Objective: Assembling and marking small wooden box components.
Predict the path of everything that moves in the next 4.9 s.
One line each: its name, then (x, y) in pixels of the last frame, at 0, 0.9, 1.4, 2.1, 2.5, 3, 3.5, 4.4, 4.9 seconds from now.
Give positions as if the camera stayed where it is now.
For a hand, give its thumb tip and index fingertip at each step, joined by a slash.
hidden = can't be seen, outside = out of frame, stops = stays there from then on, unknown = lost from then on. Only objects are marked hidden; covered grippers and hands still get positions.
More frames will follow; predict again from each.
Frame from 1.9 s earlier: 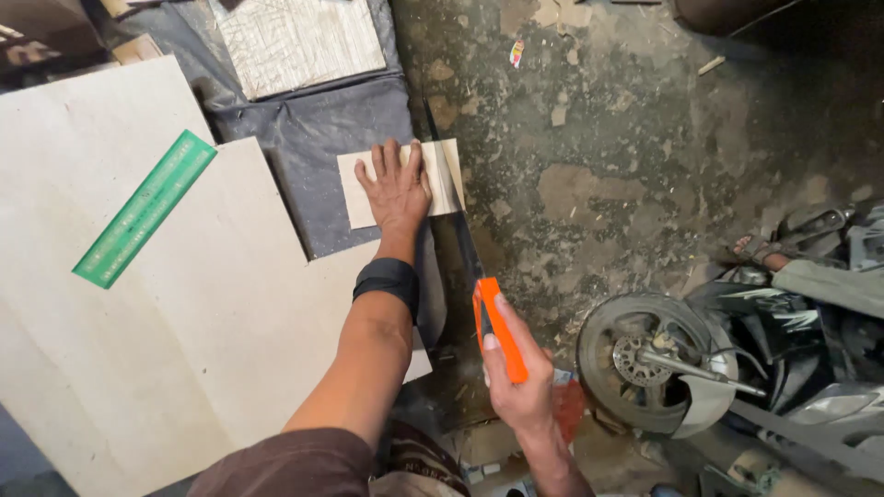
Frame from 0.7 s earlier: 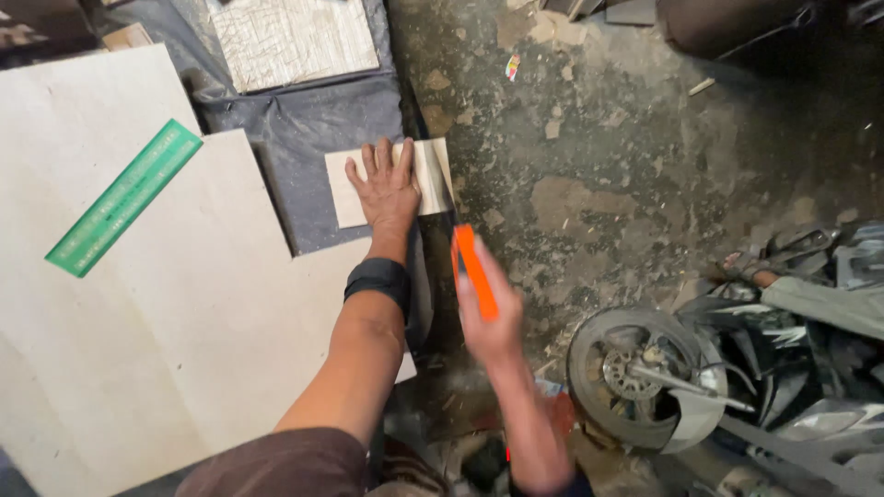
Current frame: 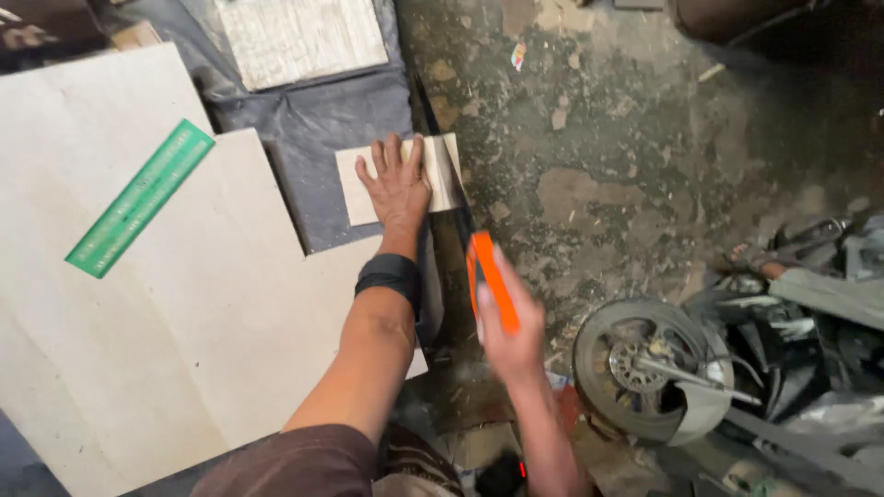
hand saw with orange handle: (471, 232) (470, 214) (470, 224) (476, 267) (476, 247) (477, 260) (477, 259) (465, 229) (465, 204)
right hand: (485, 290)/(495, 253) (475, 275)/(487, 239) (477, 285)/(491, 247) (492, 344)/(503, 301) (488, 335)/(498, 300) (498, 341)/(507, 303) (495, 341)/(504, 304) (474, 287)/(482, 256) (474, 261)/(483, 226)

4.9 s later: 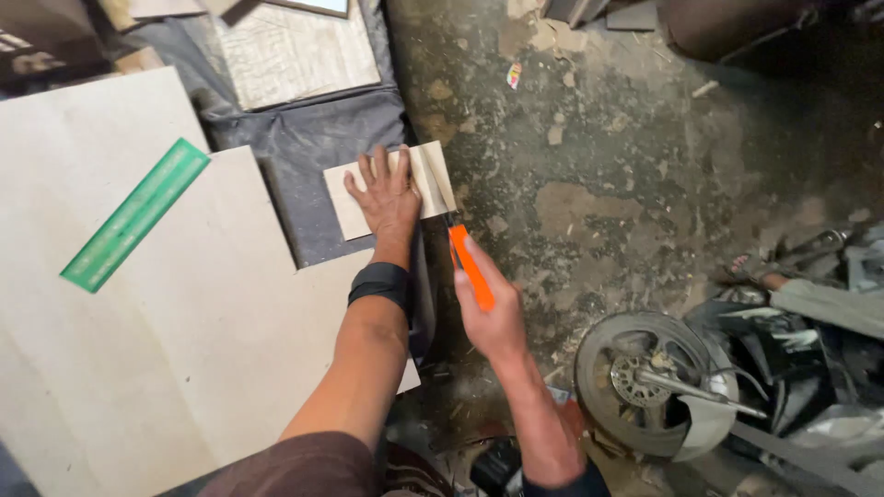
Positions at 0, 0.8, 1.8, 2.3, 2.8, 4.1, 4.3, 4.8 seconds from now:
hand saw with orange handle: (452, 221) (456, 241) (457, 249) (453, 238) (459, 254) (467, 289) (450, 223) (464, 274)
right hand: (461, 276)/(469, 242) (465, 286)/(470, 255) (462, 301)/(471, 271) (457, 285)/(466, 257) (473, 315)/(480, 284) (486, 371)/(496, 336) (451, 265)/(460, 235) (477, 343)/(486, 308)

